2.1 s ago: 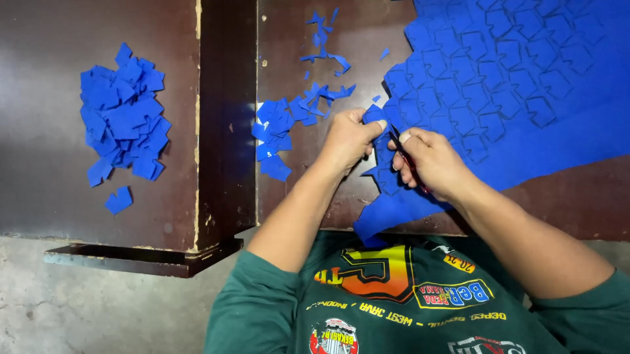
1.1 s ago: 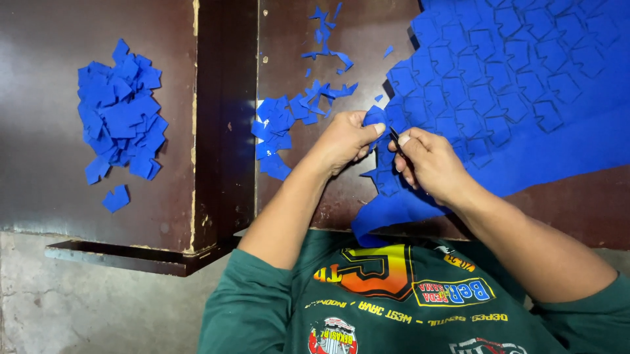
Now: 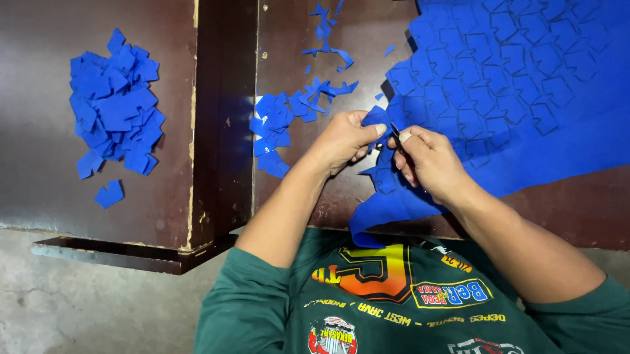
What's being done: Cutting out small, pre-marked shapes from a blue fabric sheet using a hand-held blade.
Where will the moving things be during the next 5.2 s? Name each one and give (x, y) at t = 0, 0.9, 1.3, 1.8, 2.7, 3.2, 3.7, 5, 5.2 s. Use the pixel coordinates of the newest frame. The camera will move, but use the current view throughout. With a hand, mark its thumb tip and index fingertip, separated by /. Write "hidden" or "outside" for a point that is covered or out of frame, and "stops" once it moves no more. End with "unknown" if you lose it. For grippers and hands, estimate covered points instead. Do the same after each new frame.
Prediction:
left hand: (386, 129)/(379, 134) (381, 124)/(377, 135) (380, 124)/(376, 134) (381, 124)/(376, 134) (381, 124)/(378, 135) (384, 126)/(379, 137) (384, 128)/(379, 136) (387, 134)/(379, 144) (390, 138)/(382, 148)

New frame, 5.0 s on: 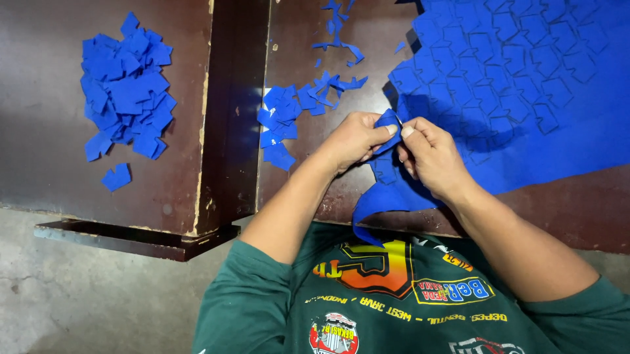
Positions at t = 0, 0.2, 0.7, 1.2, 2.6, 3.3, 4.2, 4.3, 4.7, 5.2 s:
blue fabric sheet with marked shapes: (504, 85) (503, 83) (525, 74) (532, 94) (538, 118) (535, 104) (533, 110) (534, 112) (532, 110) (531, 105)
red-handled thread snips: (409, 148) (409, 147) (422, 150) (504, 58) (506, 54) (461, 79) (459, 79) (460, 80) stops
left hand: (394, 130)/(386, 140) (397, 134)/(389, 144) (397, 79)/(406, 80) (433, 104)/(439, 96) (457, 71)/(452, 71) (435, 46)/(435, 49) (439, 52)/(440, 52) (437, 50)/(439, 53) stops
right hand: (406, 130)/(397, 141) (405, 131)/(397, 139) (430, 130)/(414, 131) (524, 36)/(503, 37) (472, 58)/(480, 45) (468, 59)/(456, 54) (459, 62)/(445, 56) (463, 62)/(446, 56) (460, 62)/(443, 66) (460, 61)/(444, 67)

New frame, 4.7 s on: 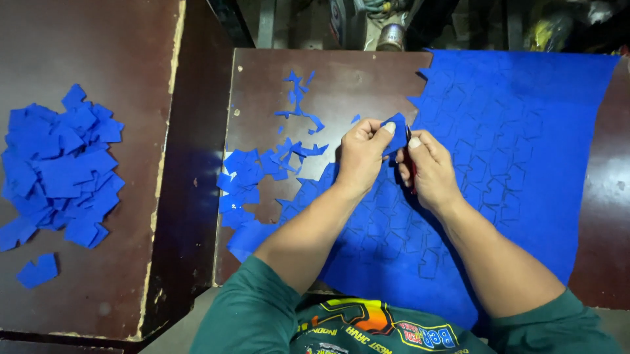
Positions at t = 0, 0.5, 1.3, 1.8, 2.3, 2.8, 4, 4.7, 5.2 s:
blue fabric sheet with marked shapes: (474, 184) (473, 180) (465, 203) (468, 200) (467, 201) (468, 204) (469, 201) (464, 201) (462, 202)
red-handled thread snips: (411, 157) (409, 157) (413, 166) (408, 170) (406, 169) (405, 170) (426, 155) (433, 161) (405, 173)
left hand: (391, 127)/(393, 130) (394, 129)/(394, 133) (386, 136)/(387, 138) (389, 142)/(390, 140) (393, 143)/(392, 143) (391, 143)/(389, 141) (397, 157)/(405, 147) (391, 146)/(386, 141) (386, 138)/(384, 145)
right hand: (412, 139)/(397, 140) (411, 138)/(398, 141) (422, 153)/(406, 148) (413, 160)/(401, 152) (411, 157)/(397, 152) (410, 157)/(395, 153) (409, 157)/(413, 150) (416, 153)/(421, 146) (407, 163)/(395, 153)

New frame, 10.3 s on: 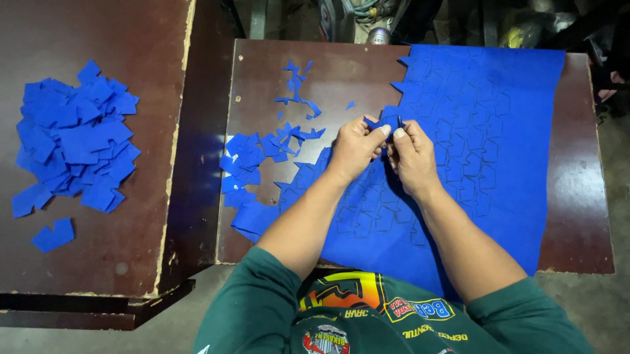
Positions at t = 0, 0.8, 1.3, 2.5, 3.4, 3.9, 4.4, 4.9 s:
red-handled thread snips: (398, 141) (398, 141) (413, 137) (392, 152) (389, 147) (391, 146) stops
left hand: (386, 129)/(386, 134) (390, 133)/(388, 138) (390, 140)/(389, 141) (373, 118)/(375, 123) (377, 119)/(378, 123) (378, 121)/(379, 124) (380, 124)/(381, 127) (382, 126)/(382, 129)
right hand: (399, 131)/(391, 137) (399, 131)/(392, 135) (398, 137)/(403, 128) (394, 137)/(381, 135) (391, 135)/(381, 138) (393, 135)/(383, 139) stops

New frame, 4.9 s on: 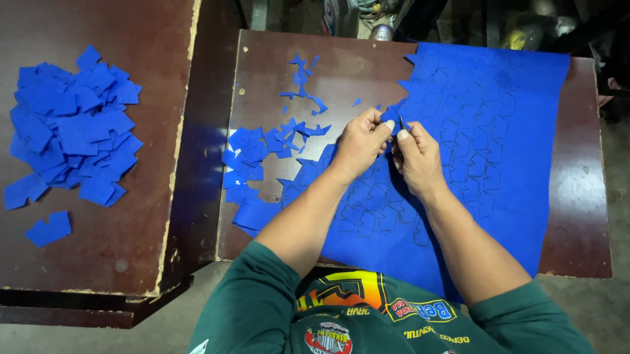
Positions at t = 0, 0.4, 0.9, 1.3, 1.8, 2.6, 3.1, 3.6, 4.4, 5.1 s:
red-handled thread snips: (401, 142) (411, 146) (415, 148) (396, 147) (391, 148) (391, 147) (391, 147) (391, 146) (391, 147) (401, 144)
left hand: (389, 125)/(389, 128) (393, 134)/(392, 135) (388, 127)/(388, 125) (378, 116)/(382, 111) stops
right hand: (403, 131)/(395, 139) (419, 127)/(406, 124) (420, 127)/(407, 126) (400, 135)/(387, 132) (395, 135)/(381, 137) (393, 133)/(381, 136) (393, 134)/(381, 137) (393, 135)/(383, 138) (394, 134)/(384, 137) (403, 133)/(391, 134)

